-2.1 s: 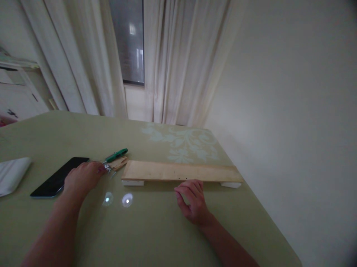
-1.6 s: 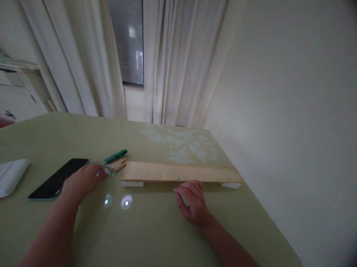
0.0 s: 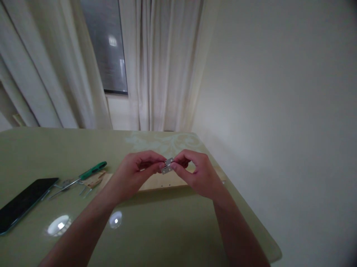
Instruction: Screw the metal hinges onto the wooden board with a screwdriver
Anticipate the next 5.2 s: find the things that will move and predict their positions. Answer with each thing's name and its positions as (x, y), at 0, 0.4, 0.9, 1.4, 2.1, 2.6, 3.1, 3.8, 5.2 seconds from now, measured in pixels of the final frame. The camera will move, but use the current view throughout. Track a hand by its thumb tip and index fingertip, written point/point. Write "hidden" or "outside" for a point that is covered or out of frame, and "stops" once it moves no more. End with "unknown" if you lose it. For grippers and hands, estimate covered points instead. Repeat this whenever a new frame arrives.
small metal hinge: (168, 165) (168, 181) (165, 187) (168, 184) stops
left hand: (164, 165)/(167, 164) (164, 179)/(165, 183) (165, 182)/(169, 186) (163, 185)/(165, 187) (159, 188)/(159, 188) (159, 187)/(158, 189) (157, 188)/(158, 188) (160, 188)/(159, 187) (161, 188)/(161, 186)
right hand: (171, 165)/(172, 167) (175, 170)/(178, 163) (169, 184)/(170, 183) stops

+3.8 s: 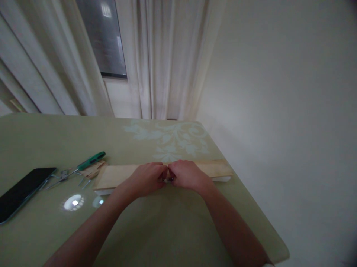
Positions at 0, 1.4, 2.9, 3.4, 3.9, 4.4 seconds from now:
green-handled screwdriver: (84, 165) (84, 165) (166, 159) (196, 146) (197, 147) (199, 149)
left hand: (161, 181)/(161, 180) (163, 181)/(163, 179) (135, 159)/(141, 153) (89, 178)/(84, 182) (83, 183)/(82, 189) (145, 166)/(142, 166)
right hand: (173, 179)/(172, 177) (173, 179)/(172, 178) (174, 141)/(174, 149) (212, 130)/(207, 136) (213, 132)/(210, 137) (218, 133)/(214, 140)

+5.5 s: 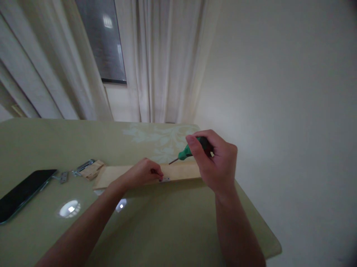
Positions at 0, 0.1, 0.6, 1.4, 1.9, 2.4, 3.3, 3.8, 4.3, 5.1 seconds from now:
green-handled screwdriver: (185, 154) (182, 155) (170, 160) (166, 163) (169, 163) (160, 157) (159, 162) stops
right hand: (187, 138)/(190, 145) (182, 139)/(185, 145) (164, 144)/(170, 151) (161, 147)/(167, 153) (166, 145)/(173, 152) (155, 155)/(148, 147) (158, 154)/(150, 142) (160, 156)/(151, 143) (161, 153)/(155, 139) (159, 156)/(148, 142)

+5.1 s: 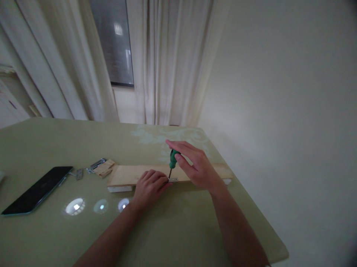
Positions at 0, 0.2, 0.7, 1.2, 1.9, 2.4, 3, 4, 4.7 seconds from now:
right hand: (172, 156)/(162, 143) (170, 156)/(165, 144) (171, 155)/(163, 144) (169, 155)/(167, 145) (169, 156)/(164, 146) (171, 155)/(164, 144) (173, 156)/(163, 143) (171, 157)/(163, 145) (174, 166)/(173, 159)

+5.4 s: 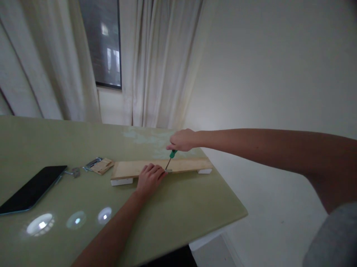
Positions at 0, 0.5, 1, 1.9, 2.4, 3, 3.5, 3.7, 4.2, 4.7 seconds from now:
right hand: (170, 151)/(173, 146) (177, 157)/(175, 150) (175, 157)/(172, 153) (173, 159)/(172, 155) (172, 157)/(172, 154) (173, 157)/(171, 155) (171, 156)/(171, 153) (173, 155)/(173, 157) (175, 157)/(175, 157) (172, 156)/(176, 155)

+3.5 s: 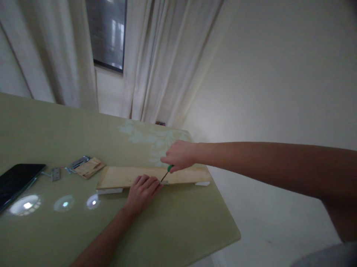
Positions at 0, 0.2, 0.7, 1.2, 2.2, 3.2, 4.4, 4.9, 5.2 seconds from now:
right hand: (170, 170)/(170, 164) (172, 169)/(171, 170) (174, 172)/(174, 170) (171, 170)/(175, 168) (171, 168)/(175, 166) (172, 172)/(172, 165) (175, 170)/(176, 171) (172, 170)/(173, 171) (168, 172)/(173, 166)

